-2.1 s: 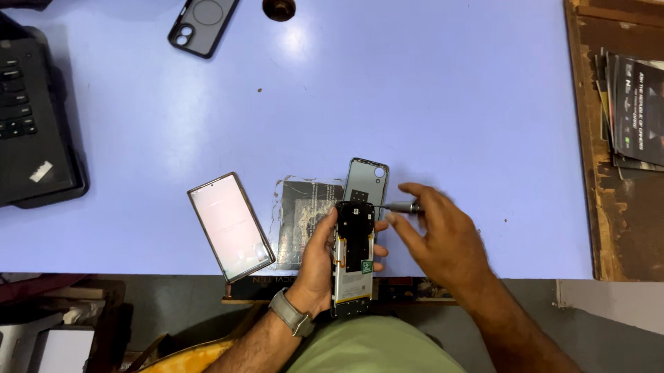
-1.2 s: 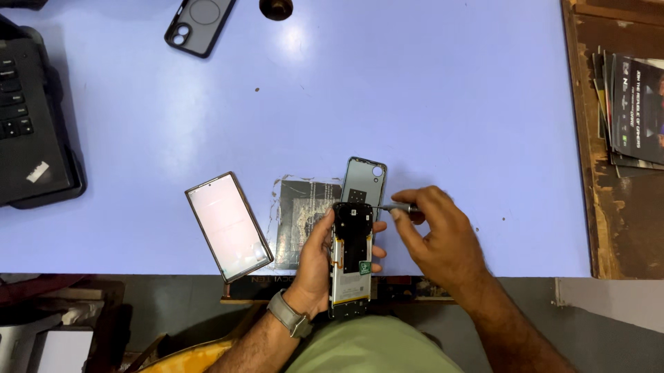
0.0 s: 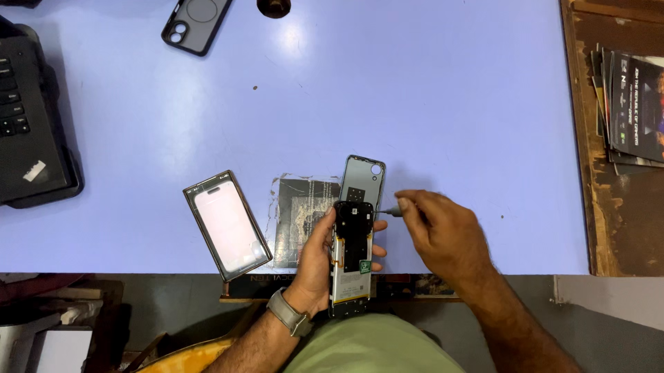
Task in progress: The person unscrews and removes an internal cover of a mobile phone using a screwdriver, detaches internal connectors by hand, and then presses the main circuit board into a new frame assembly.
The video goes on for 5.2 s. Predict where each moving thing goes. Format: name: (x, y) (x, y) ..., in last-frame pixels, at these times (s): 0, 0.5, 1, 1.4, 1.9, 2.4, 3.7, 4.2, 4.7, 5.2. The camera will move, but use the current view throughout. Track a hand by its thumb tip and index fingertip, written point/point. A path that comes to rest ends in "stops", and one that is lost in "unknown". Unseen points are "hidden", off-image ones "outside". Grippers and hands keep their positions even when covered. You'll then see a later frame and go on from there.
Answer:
small silver screwdriver: (396, 211) (394, 213) (408, 213) (395, 213) (398, 213) (398, 210) (389, 211) (379, 210) (386, 205) (393, 202)
right hand: (399, 211)/(400, 192) (401, 209)/(398, 203) (402, 210)/(404, 195) (398, 213)/(399, 196) (396, 206)/(397, 186) (406, 216)/(400, 207) (387, 218)/(382, 205) (383, 211)/(378, 198) (393, 198)/(389, 183) (395, 201)/(391, 184)

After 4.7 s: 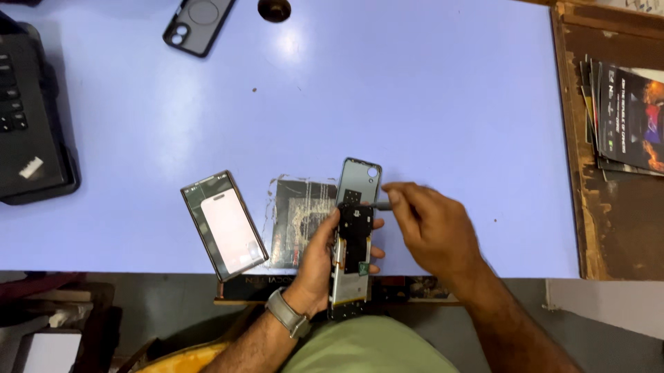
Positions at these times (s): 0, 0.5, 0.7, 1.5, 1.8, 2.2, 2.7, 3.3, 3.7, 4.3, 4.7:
opened smartphone with exposed battery: (351, 261) (351, 261) (350, 261) (347, 260) (347, 260) (347, 261) (346, 264) (343, 268) (338, 267) (341, 262) (345, 261)
small silver screwdriver: (386, 206) (393, 203) (398, 201) (431, 203) (417, 207) (418, 216) stops
black internal phone cover: (355, 227) (355, 224) (355, 224) (352, 223) (352, 224) (353, 220) (353, 218) (367, 203) (373, 190) (368, 196) (368, 196)
left hand: (334, 212)/(368, 208) (332, 212)/(366, 206) (332, 211)/(368, 209) (326, 210)/(368, 212) (324, 211)/(367, 213) (327, 212)/(359, 215) (328, 212)/(362, 223) (330, 217)/(364, 229) (319, 217)/(360, 226) (319, 213)/(363, 219) (333, 211)/(361, 222)
right hand: (391, 201)/(387, 186) (392, 203)/(388, 186) (389, 202)/(389, 184) (424, 209)/(432, 204) (408, 219)/(415, 213) (362, 235)/(361, 226) (370, 227)/(367, 222) (378, 193)/(372, 196) (383, 178)/(379, 183) (376, 211)/(378, 204) (347, 240)/(350, 233)

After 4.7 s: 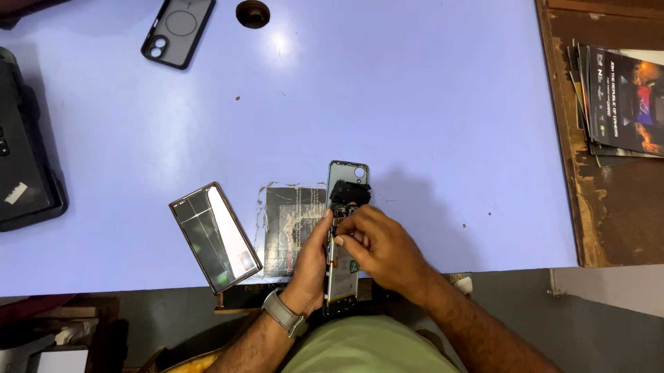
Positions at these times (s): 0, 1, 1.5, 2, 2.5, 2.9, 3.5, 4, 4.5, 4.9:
opened smartphone with exposed battery: (340, 261) (342, 254) (344, 253) (345, 254) (335, 241) (332, 239) (328, 225) (322, 225) (316, 242) (335, 256)
left hand: (326, 212)/(355, 222) (335, 205)/(357, 210) (339, 205)/(358, 207) (344, 203)/(365, 210) (321, 193)/(349, 203) (309, 193)/(345, 199) (296, 191)/(335, 191) (285, 190)/(328, 183) (270, 204)/(325, 196) (295, 216)/(340, 209)
right hand: (340, 240)/(343, 233) (348, 233)/(349, 226) (354, 233)/(351, 225) (356, 237)/(359, 232) (371, 248)/(379, 246) (356, 245)/(353, 232) (335, 257)/(336, 252) (347, 266)/(348, 264) (356, 228)/(356, 219) (348, 234)/(349, 224)

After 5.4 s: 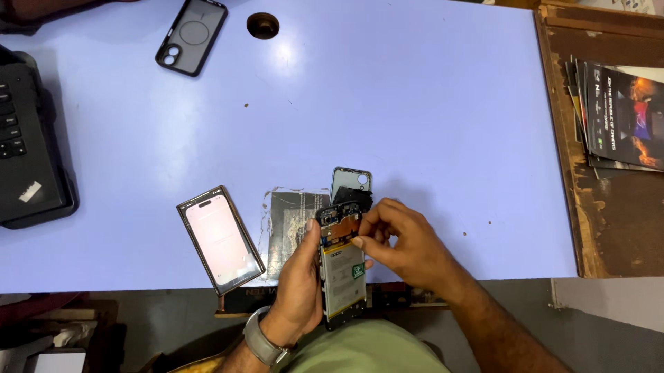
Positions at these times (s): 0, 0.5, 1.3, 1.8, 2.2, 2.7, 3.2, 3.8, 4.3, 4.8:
opened smartphone with exposed battery: (342, 266) (349, 272) (351, 276) (353, 277) (354, 275) (353, 273) (357, 278) (383, 332) (350, 273) (352, 272)
left hand: (310, 224)/(352, 223) (313, 225)/(357, 227) (326, 226)/(370, 236) (328, 228)/(367, 233) (330, 230)/(368, 235) (325, 216)/(374, 215) (324, 224)/(374, 229) (329, 232)/(370, 223) (308, 228)/(351, 211) (317, 227)/(363, 209)
right hand: (358, 240)/(365, 235) (360, 250)/(361, 239) (365, 253)/(372, 246) (359, 257)/(359, 245) (361, 259)/(366, 253) (366, 267)/(354, 244) (382, 273)/(358, 249) (376, 270)/(376, 234) (370, 251)/(363, 213) (371, 250)/(365, 226)

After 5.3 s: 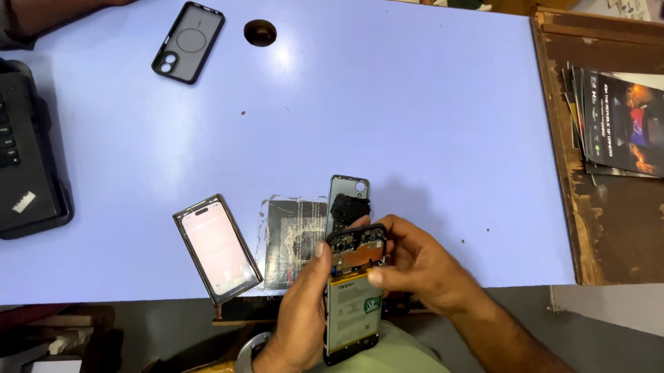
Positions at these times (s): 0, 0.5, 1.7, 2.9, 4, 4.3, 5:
opened smartphone with exposed battery: (355, 293) (354, 294) (359, 287) (352, 263) (357, 259) (366, 254) (371, 251)
left hand: (316, 244)/(361, 234) (314, 251)/(356, 250) (351, 287)/(364, 248) (383, 305)/(319, 217) (377, 310)/(316, 218) (379, 311)/(319, 216) (384, 308)/(327, 218)
right hand: (372, 275)/(359, 237) (375, 266)/(362, 243) (383, 278)/(364, 254) (391, 270)/(379, 239) (398, 265)/(390, 234) (405, 263)/(393, 232) (409, 261)/(396, 230)

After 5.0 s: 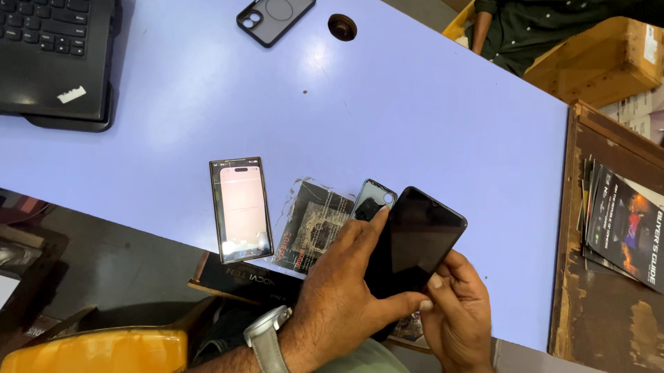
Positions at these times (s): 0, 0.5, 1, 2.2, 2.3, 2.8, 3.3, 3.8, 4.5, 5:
opened smartphone with exposed battery: (410, 254) (407, 255) (409, 255) (409, 258) (409, 258) (407, 258) (407, 258) (402, 243) (394, 238) (392, 237)
left hand: (426, 305)/(383, 211) (422, 304)/(378, 214) (422, 306)/(377, 213) (422, 309)/(376, 213) (422, 309)/(376, 213) (418, 310)/(376, 214) (417, 310)/(376, 215) (419, 292)/(374, 199) (310, 186)/(375, 209) (307, 185)/(372, 208)
right hand: (436, 274)/(429, 244) (431, 274)/(425, 246) (432, 277)/(425, 247) (431, 280)/(426, 248) (431, 279)/(427, 249) (429, 281)/(425, 250) (428, 281)/(424, 251) (439, 261)/(416, 233) (483, 239)/(412, 218) (483, 239)/(410, 217)

